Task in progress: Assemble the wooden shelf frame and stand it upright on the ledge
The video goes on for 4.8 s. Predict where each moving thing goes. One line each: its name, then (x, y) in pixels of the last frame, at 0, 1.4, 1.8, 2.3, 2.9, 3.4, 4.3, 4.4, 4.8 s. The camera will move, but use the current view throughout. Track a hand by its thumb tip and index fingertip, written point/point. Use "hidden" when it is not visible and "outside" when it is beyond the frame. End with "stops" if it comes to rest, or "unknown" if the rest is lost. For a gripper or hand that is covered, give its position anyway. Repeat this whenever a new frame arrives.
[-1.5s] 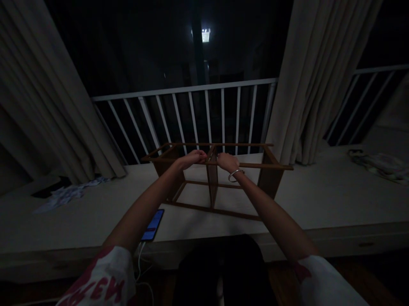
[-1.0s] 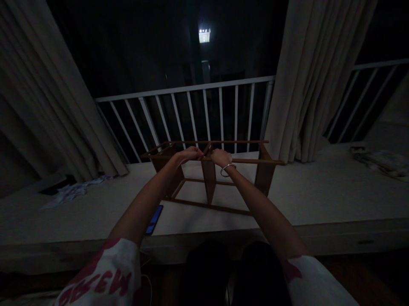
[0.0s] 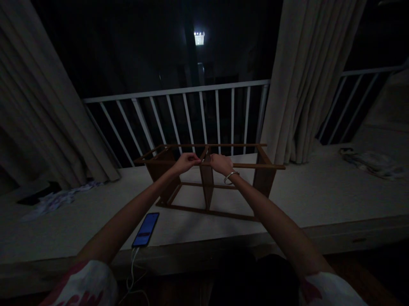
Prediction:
small metal hex key: (206, 156) (213, 161) (207, 145) (201, 156) (200, 155) (201, 155) (201, 152) stops
left hand: (201, 162)/(199, 163) (204, 170)/(205, 165) (203, 165)/(204, 165) (201, 163)/(203, 163) (201, 163)/(203, 163) (202, 161)/(205, 161) (201, 148)/(202, 158) (204, 149)/(202, 159) (203, 148)/(201, 153)
right hand: (210, 160)/(211, 161) (215, 160)/(218, 168) (210, 141)/(206, 145) (202, 151)/(203, 157) (201, 153)/(202, 157) (201, 154)/(203, 158) (201, 153)/(201, 159) (202, 154)/(201, 158) (202, 153)/(204, 157)

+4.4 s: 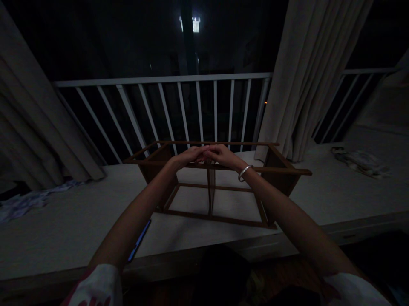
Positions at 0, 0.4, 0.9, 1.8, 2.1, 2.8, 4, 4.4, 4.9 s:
left hand: (208, 148)/(205, 160) (206, 146)/(204, 152) stops

